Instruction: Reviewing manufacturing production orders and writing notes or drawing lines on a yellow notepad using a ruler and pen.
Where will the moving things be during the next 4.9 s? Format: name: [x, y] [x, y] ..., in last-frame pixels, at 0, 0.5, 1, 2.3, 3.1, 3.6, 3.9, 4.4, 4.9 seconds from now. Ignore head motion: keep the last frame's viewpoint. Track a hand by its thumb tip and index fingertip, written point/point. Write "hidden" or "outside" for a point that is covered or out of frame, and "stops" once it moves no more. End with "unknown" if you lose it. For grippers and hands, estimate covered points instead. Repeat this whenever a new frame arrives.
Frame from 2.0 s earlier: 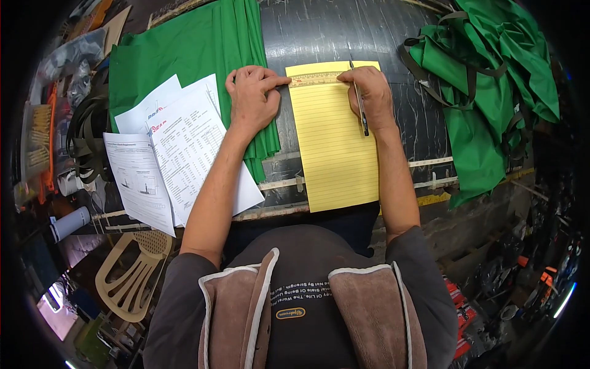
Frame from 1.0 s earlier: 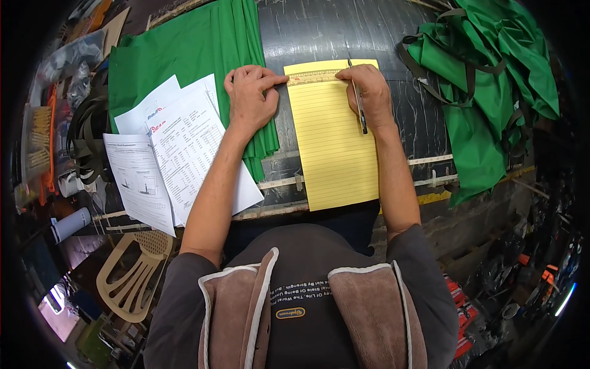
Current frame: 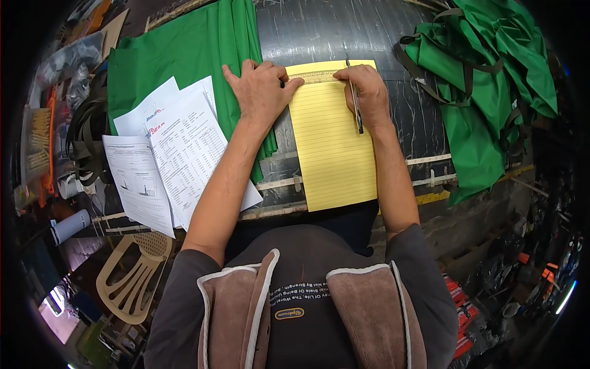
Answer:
black ballpoint pen: [354, 97] [354, 95] [386, 78] [360, 91] [361, 90] [361, 107] [364, 125] [369, 171] [364, 169]
clear plastic ruler: [328, 76] [329, 76] [331, 76] [330, 76] [330, 76] [333, 81] [336, 104] [345, 157] [346, 155]
yellow lined notepad sheet: [336, 137] [336, 137] [336, 137] [336, 137] [336, 137] [336, 137] [336, 137] [341, 134] [342, 117]
left hand: [299, 81]/[281, 79] [298, 81]/[280, 80] [300, 81]/[281, 80] [300, 81]/[281, 80] [301, 82]/[282, 81] [287, 93]/[284, 85] [284, 121]/[290, 110] [285, 175]/[297, 158] [282, 172]/[294, 158]
right hand: [347, 83]/[339, 74] [347, 82]/[340, 74] [352, 68]/[346, 56] [332, 85]/[332, 84] [335, 83]/[334, 83] [353, 94]/[346, 80] [355, 113]/[350, 98] [352, 154]/[360, 142] [350, 153]/[359, 142]

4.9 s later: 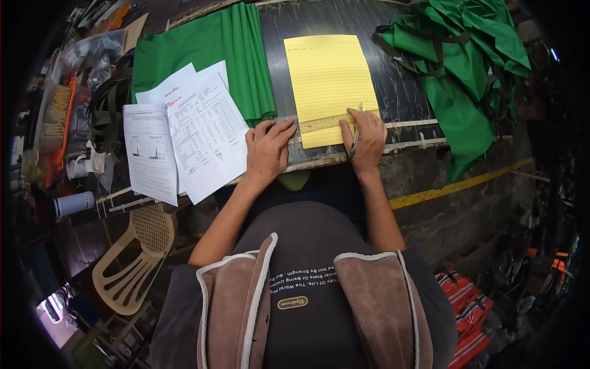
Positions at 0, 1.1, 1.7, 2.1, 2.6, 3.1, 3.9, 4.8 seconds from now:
black ballpoint pen: [357, 134] [355, 123] [355, 124] [356, 123] [373, 127] [366, 120] [376, 118] [365, 110]
clear plastic ruler: [339, 121] [337, 109] [336, 109] [336, 109] [337, 109] [338, 110] [340, 109] [318, 89]
left hand: [283, 141]/[294, 126] [277, 122]/[294, 107] [278, 121]/[296, 109] [279, 122]/[297, 109] [280, 123]/[297, 110] [278, 125]/[297, 109] [280, 124]/[299, 109] [323, 106]/[316, 68]
right hand: [343, 120]/[350, 109] [340, 110]/[349, 97] [340, 110]/[349, 98] [340, 110]/[349, 98] [353, 103]/[349, 93] [342, 115]/[338, 115] [348, 111]/[344, 107] [345, 92]/[349, 87]

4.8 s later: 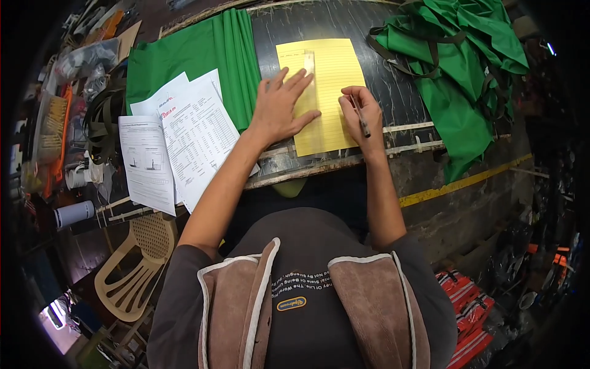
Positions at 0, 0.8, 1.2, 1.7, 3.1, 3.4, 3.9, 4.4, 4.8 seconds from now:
black ballpoint pen: [360, 115] [355, 141] stops
left hand: [318, 113]/[310, 74] [313, 126]/[308, 79] [314, 128]/[303, 76] [314, 136]/[303, 76] [306, 110]/[300, 58] stops
right hand: [340, 98]/[344, 93] [334, 145]/[346, 117] stops

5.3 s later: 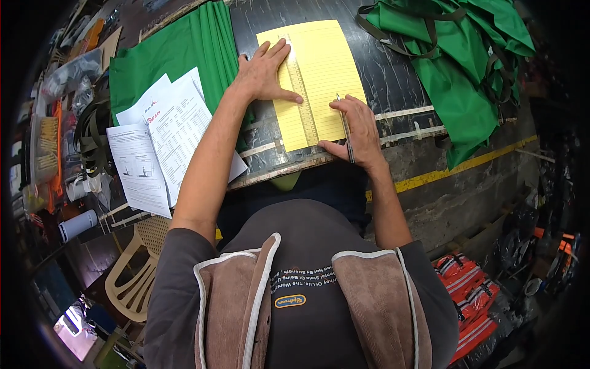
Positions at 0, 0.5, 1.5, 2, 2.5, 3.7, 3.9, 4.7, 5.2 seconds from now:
black ballpoint pen: [347, 129] [347, 129] [346, 129] [348, 113] [350, 96] [325, 64] [339, 112] [313, 93] [377, 94]
clear plastic ruler: [300, 90] [299, 90] [300, 90] [300, 90] [299, 89] [301, 90] [301, 89] [301, 83] [349, 85]
yellow lined notepad sheet: [315, 81] [315, 81] [315, 81] [315, 81] [315, 81] [315, 81] [315, 81] [317, 86] [318, 110]
left hand: [295, 105]/[285, 45] [295, 108]/[285, 45] [295, 107]/[285, 46] [295, 109]/[286, 46] [297, 111]/[283, 45] [300, 112]/[287, 46] [299, 112]/[288, 45] [306, 120]/[283, 87] [299, 161]/[286, 114]

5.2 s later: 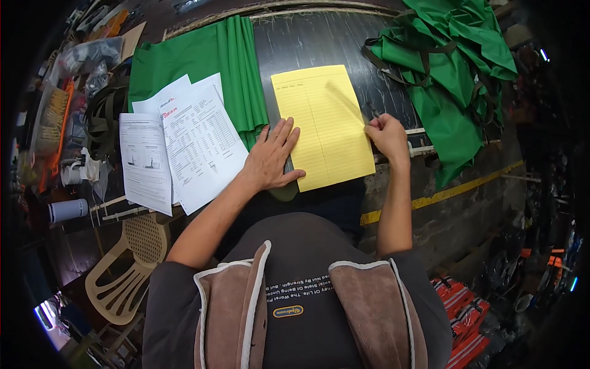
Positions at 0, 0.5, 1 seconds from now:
black ballpoint pen: [375, 116] [387, 109] [359, 86]
clear plastic ruler: [351, 107] [345, 109] [332, 85]
yellow lined notepad sheet: [324, 126] [335, 135] [333, 137]
left hand: [304, 171]/[296, 127] [302, 141]/[303, 113] [305, 109]/[302, 85]
right hand: [366, 127]/[374, 125] [373, 112]/[374, 114] [356, 88]/[357, 80]

